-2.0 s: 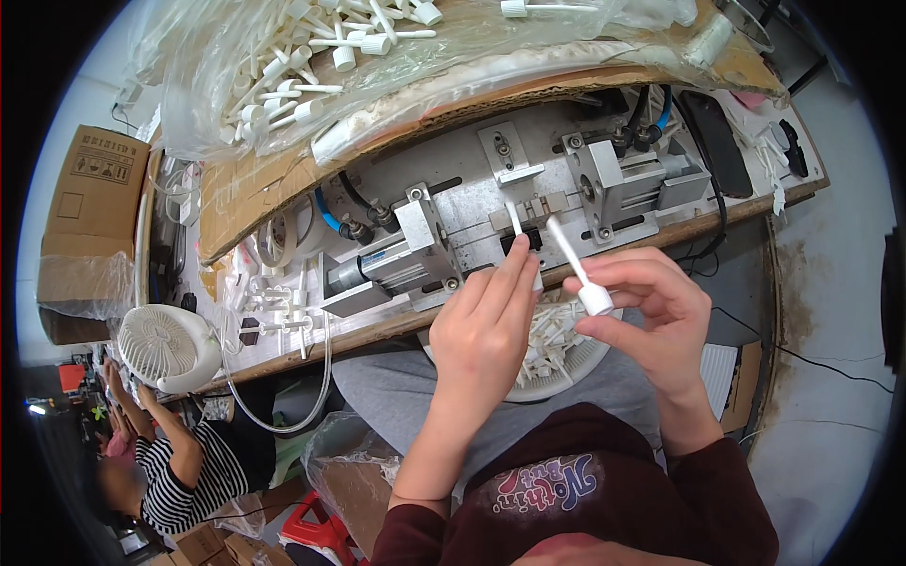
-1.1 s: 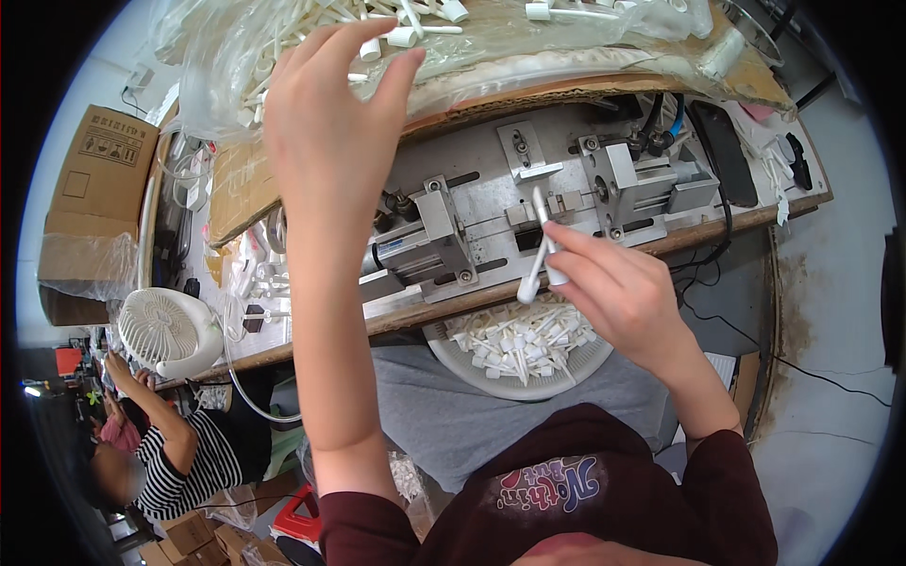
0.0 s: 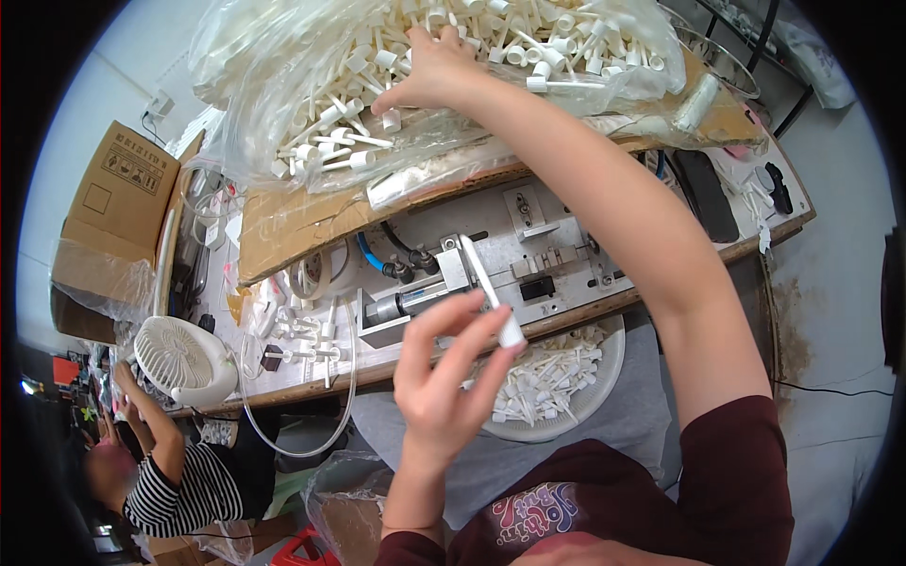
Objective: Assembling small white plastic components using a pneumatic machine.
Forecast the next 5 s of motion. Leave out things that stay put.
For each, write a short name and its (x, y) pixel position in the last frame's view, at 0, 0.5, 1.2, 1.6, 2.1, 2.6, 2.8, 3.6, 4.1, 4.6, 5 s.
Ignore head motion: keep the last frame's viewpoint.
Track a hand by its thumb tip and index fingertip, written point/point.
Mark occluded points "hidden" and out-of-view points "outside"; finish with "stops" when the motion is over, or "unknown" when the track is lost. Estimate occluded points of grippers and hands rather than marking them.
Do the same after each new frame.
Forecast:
white plastic applicator cap: (491, 294) (526, 315) (530, 293) (529, 261) hidden hidden hidden hidden hidden hidden hidden
white plastic applicator cap: hidden hidden hidden (543, 85) (588, 223) (530, 271) (530, 262) (545, 288) hidden hidden hidden
white plastic applicator cap: hidden hidden hidden hidden hidden (564, 94) (560, 98) (571, 287) (530, 263) (540, 291) hidden
white plastic applicator cap: hidden hidden hidden hidden hidden hidden hidden (590, 266) (606, 218) (576, 282) (529, 265)
left hand: (508, 345)/(500, 311) (537, 366)/(534, 335) (545, 331)/(538, 305) (546, 319)/(543, 298) (562, 318)/(553, 281) (541, 330)/(538, 307) (545, 322)/(541, 299) (569, 339)/(568, 303) (540, 324)/(542, 300) (528, 289)/(525, 254) (470, 150)/(472, 119)
right hand: (383, 105)/(407, 37) (410, 98)/(410, 39) (542, 109)/(495, 84) (545, 76)/(545, 68) (579, 153)/(584, 189) (573, 105)/(557, 67) (568, 105)/(547, 76) (559, 279)/(557, 278) (634, 222)/(592, 190) (591, 326)/(587, 297) (560, 324)/(553, 310)

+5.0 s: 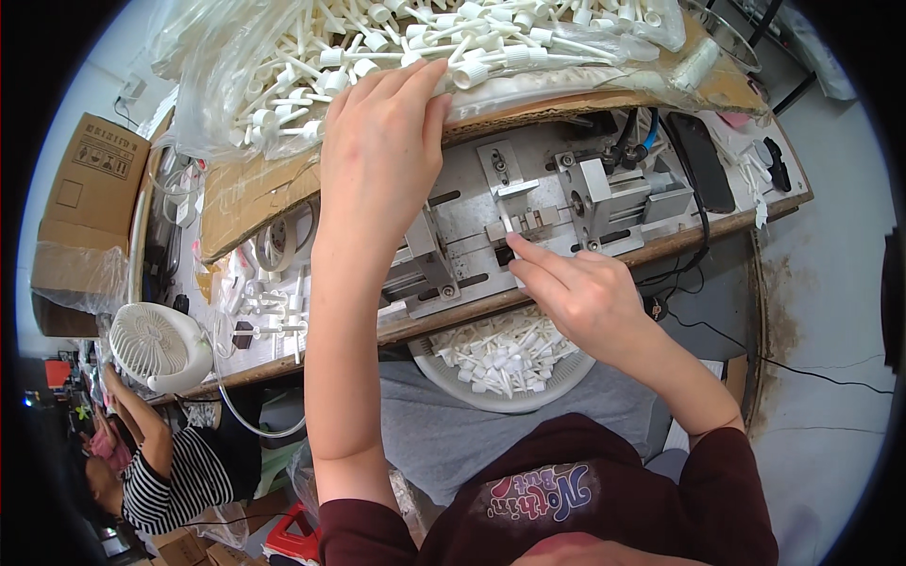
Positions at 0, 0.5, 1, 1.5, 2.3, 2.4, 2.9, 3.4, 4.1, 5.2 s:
white plastic applicator cap: hidden (389, 111) (511, 253) (509, 218) hidden hidden hidden hidden hidden hidden
white plastic applicator cap: hidden hidden hidden (523, 9) outside outside (541, 294) (509, 224) (519, 261) hidden
white plastic applicator cap: hidden hidden hidden hidden outside outside (566, 271) (589, 260) (545, 283) (510, 304)
white plastic applicator cap: hidden hidden hidden hidden outside (599, 1) (592, 262) (624, 258) (600, 264) (528, 243)
white plastic applicator cap: hidden hidden hidden hidden (568, 31) (559, 64) stops
left hand: (440, 101)/(443, 67) (397, 141)/(387, 94) (523, 303)/(520, 272) (525, 285)/(527, 260) (525, 238)/(492, 172) (519, 209)/(482, 147) (534, 342)/(523, 281) (527, 290)/(524, 262) (550, 333)/(548, 296) (406, 125)/(397, 93)
right hand: (542, 292)/(533, 275) (531, 297)/(528, 269) (464, 57)/(464, 47) (507, 20)/(511, 5) outside (602, 5)/outside (583, 211)/(565, 190) (625, 214)/(613, 198) (606, 221)/(596, 188) (559, 298)/(548, 275)

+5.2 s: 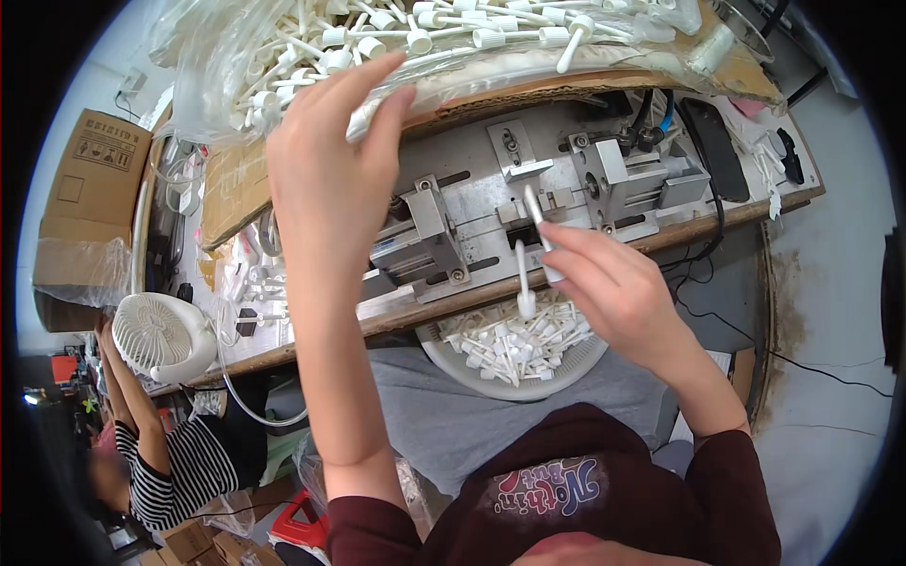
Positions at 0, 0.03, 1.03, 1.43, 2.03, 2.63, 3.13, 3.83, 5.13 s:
white plastic applicator cap: (575, 41) (575, 41) (572, 41) (567, 36) (631, 122) (624, 163) (598, 219) (511, 224) (547, 261)
white plastic applicator cap: hidden hidden (512, 237) (518, 202) (520, 206) hidden hidden hidden hidden
white plastic applicator cap: (545, 37) (545, 37) (545, 37) (556, 56) (573, 90) (531, 238) (517, 206) hidden hidden
left hand: (410, 102)/(399, 69) (406, 89)/(398, 56) (517, 283)/(517, 245) (538, 273)/(535, 247) (539, 273)/(533, 238) (529, 284)/(532, 249) (532, 275)/(534, 244) (522, 277)/(520, 244) (550, 295)/(527, 247)
right hand: (572, 284)/(561, 261) (567, 285)/(556, 262) (596, 26)/(572, 6) (594, 45)/(583, 34) (600, 89)/(568, 68) (599, 200)/(588, 140) (583, 264)/(594, 155) (494, 18)/outside (530, 113)/(537, 121)

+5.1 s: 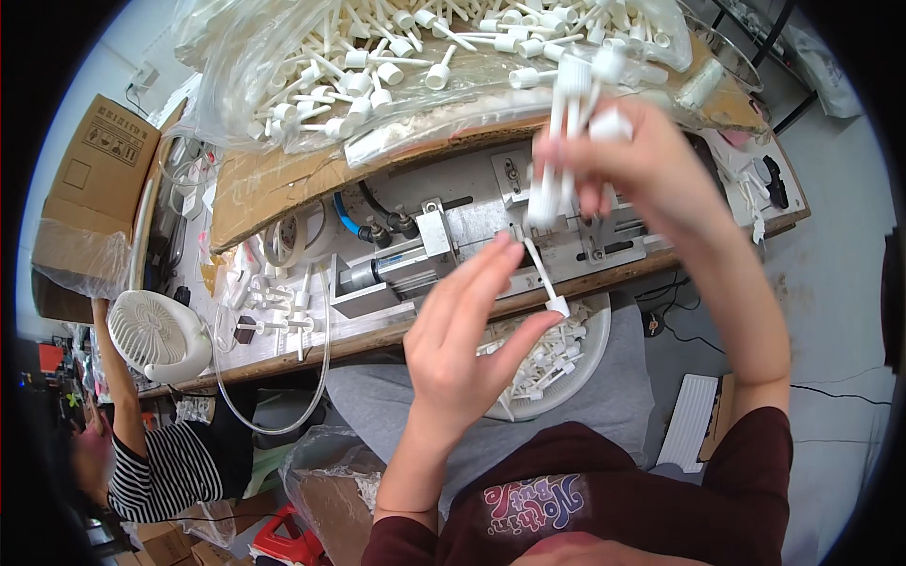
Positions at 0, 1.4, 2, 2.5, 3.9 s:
white plastic applicator cap: (546, 177) (529, 268) hidden hidden hidden
white plastic applicator cap: (569, 106) (578, 318) (522, 229) (523, 238) hidden
white plastic applicator cap: (599, 88) (599, 334) (623, 304) (607, 320) (525, 266)
white plastic applicator cap: (609, 127) (594, 217) (620, 200) (620, 207) (572, 288)
white plastic applicator cap: (614, 130) (626, 240) (654, 216) (649, 229) (605, 310)
left hand: (547, 311)/(529, 265) (569, 359)/(572, 307) (532, 294)/(535, 269) (561, 325)/(558, 281) (572, 335)/(564, 291)
right hand: (540, 144)/(544, 151) (586, 292)/(577, 258) (599, 258)/(602, 229) (595, 262)/(596, 238) (576, 333)/(586, 289)

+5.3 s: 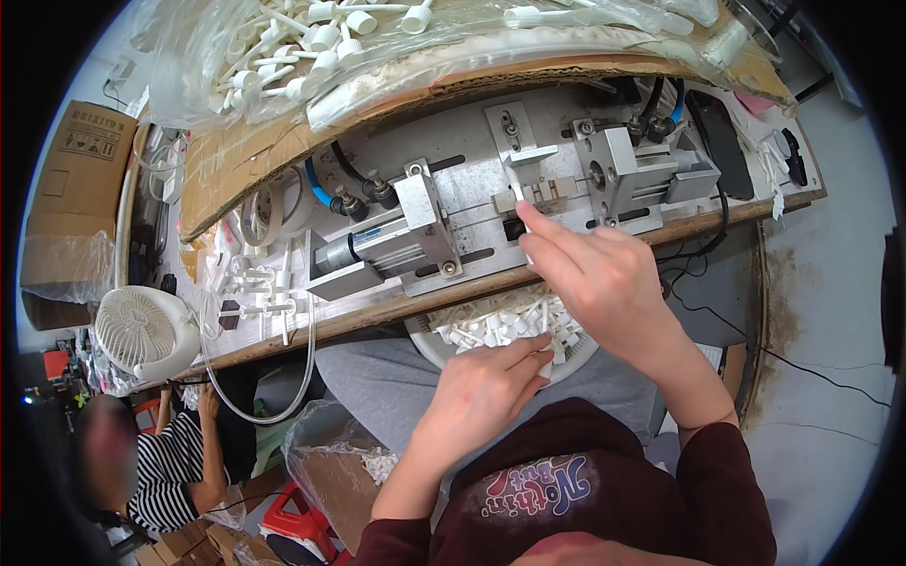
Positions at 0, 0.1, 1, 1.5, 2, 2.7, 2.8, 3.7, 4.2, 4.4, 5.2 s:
round white plastic basket: (504, 325) (501, 329) (513, 324) (508, 305) (506, 294) (510, 294) (508, 295) (519, 328) (523, 382) stops
left hand: (542, 382)/(545, 360) (538, 382)/(541, 364) (489, 390)/(492, 375) (488, 387)/(492, 377) (478, 386)/(477, 373) (477, 390)/(483, 375) (478, 392)/(484, 374) (525, 391)/(517, 379) outside outside (465, 529)/(400, 474)
right hand: (552, 271)/(547, 255) (543, 262)/(537, 246) (502, 350)/(491, 343) (496, 341)/(478, 320) (481, 371)/(478, 357) (490, 364)/(485, 353) (491, 365)/(488, 357) (531, 390)/(520, 375) unknown

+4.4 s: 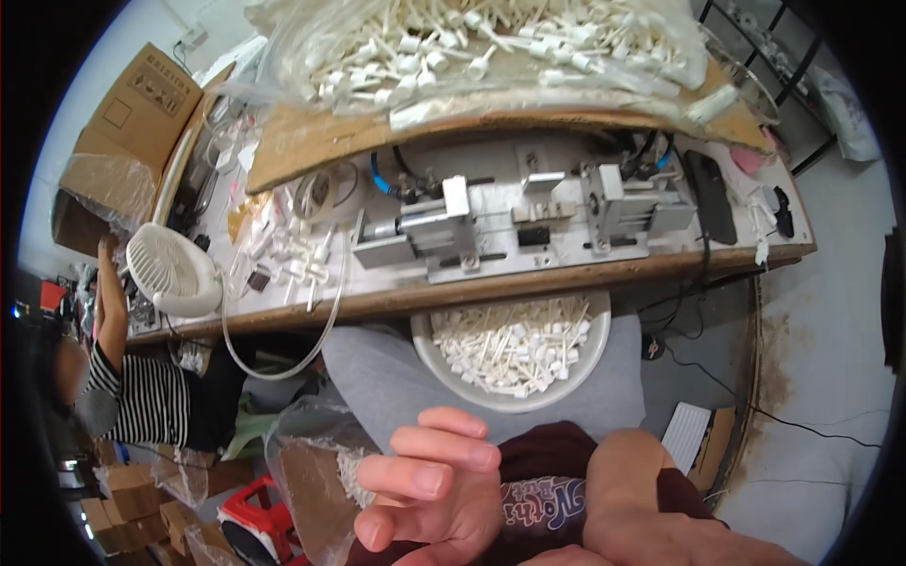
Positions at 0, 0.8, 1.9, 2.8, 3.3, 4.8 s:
white plastic applicator cap: hidden hidden (543, 53) (533, 244) (544, 219) hidden
white plastic applicator cap: hidden hidden hidden (594, 205) (628, 220) (552, 228)
white plastic applicator cap: hidden hidden hidden (551, 215) (593, 207) (600, 251)
left hand: outside/(340, 522) (455, 457)/(417, 374) (512, 372)/(494, 336) (494, 243)/(521, 215) (548, 278)/(550, 251) (550, 278)/(554, 244)

